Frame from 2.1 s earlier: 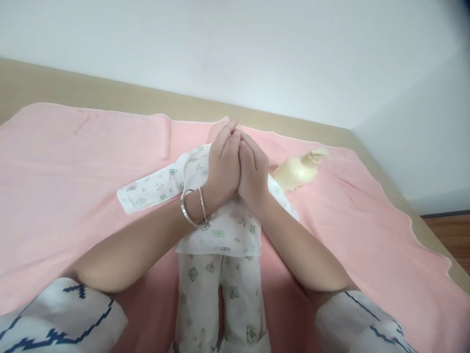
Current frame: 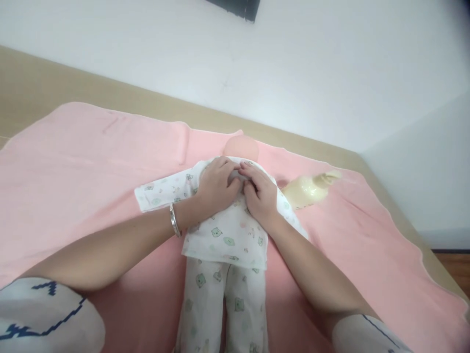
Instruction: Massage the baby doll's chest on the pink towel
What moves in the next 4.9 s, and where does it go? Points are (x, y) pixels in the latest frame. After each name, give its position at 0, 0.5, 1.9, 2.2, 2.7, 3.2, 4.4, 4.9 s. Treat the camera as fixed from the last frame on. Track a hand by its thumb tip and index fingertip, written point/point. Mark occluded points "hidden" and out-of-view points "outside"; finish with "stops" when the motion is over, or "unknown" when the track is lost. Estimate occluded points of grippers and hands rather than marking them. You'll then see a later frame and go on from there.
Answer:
left hand: (233, 177)/(242, 172) (233, 177)/(240, 176) (224, 168)/(232, 167) (223, 167)/(232, 168) (234, 182)/(229, 172) (236, 182)/(231, 173) (236, 176)/(233, 177) (236, 176)/(233, 174)
right hand: (248, 182)/(236, 173) (248, 182)/(237, 172) (234, 191)/(243, 168) (227, 205)/(222, 182) (241, 183)/(255, 166) (242, 195)/(249, 182) (243, 189)/(244, 175) (244, 185)/(247, 168)

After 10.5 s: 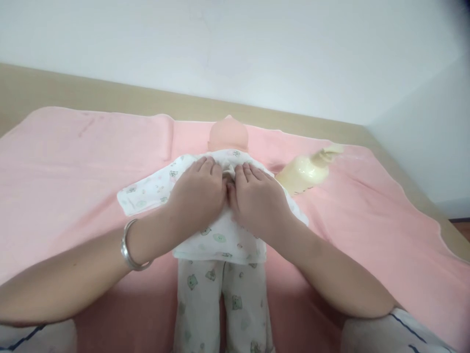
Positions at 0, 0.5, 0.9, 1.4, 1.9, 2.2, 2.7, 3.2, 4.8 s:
left hand: (222, 181)/(219, 173) (222, 176)/(226, 175) (221, 174)/(220, 157) (221, 172)/(221, 156) (222, 170)/(222, 155) (226, 184)/(228, 167) (216, 163)/(218, 166) (224, 183)/(225, 169) unknown
right hand: (231, 182)/(237, 165) (232, 181)/(233, 169) (232, 173)/(233, 155) (232, 170)/(232, 156) (233, 168)/(231, 159) (232, 169)/(233, 169) (229, 183)/(234, 172) (231, 170)/(233, 160) (227, 186)/(214, 163)

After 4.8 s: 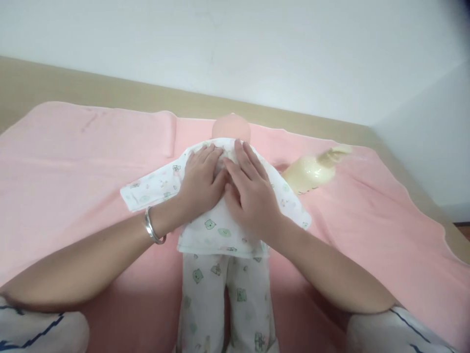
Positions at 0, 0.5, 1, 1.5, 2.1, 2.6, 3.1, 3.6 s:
right hand: (231, 185)/(218, 161) (230, 185)/(224, 157) (235, 183)/(242, 145) (232, 183)/(235, 149) (230, 185)/(221, 163) (231, 185)/(221, 163) (226, 193)/(223, 166) (410, 102)/(406, 59)

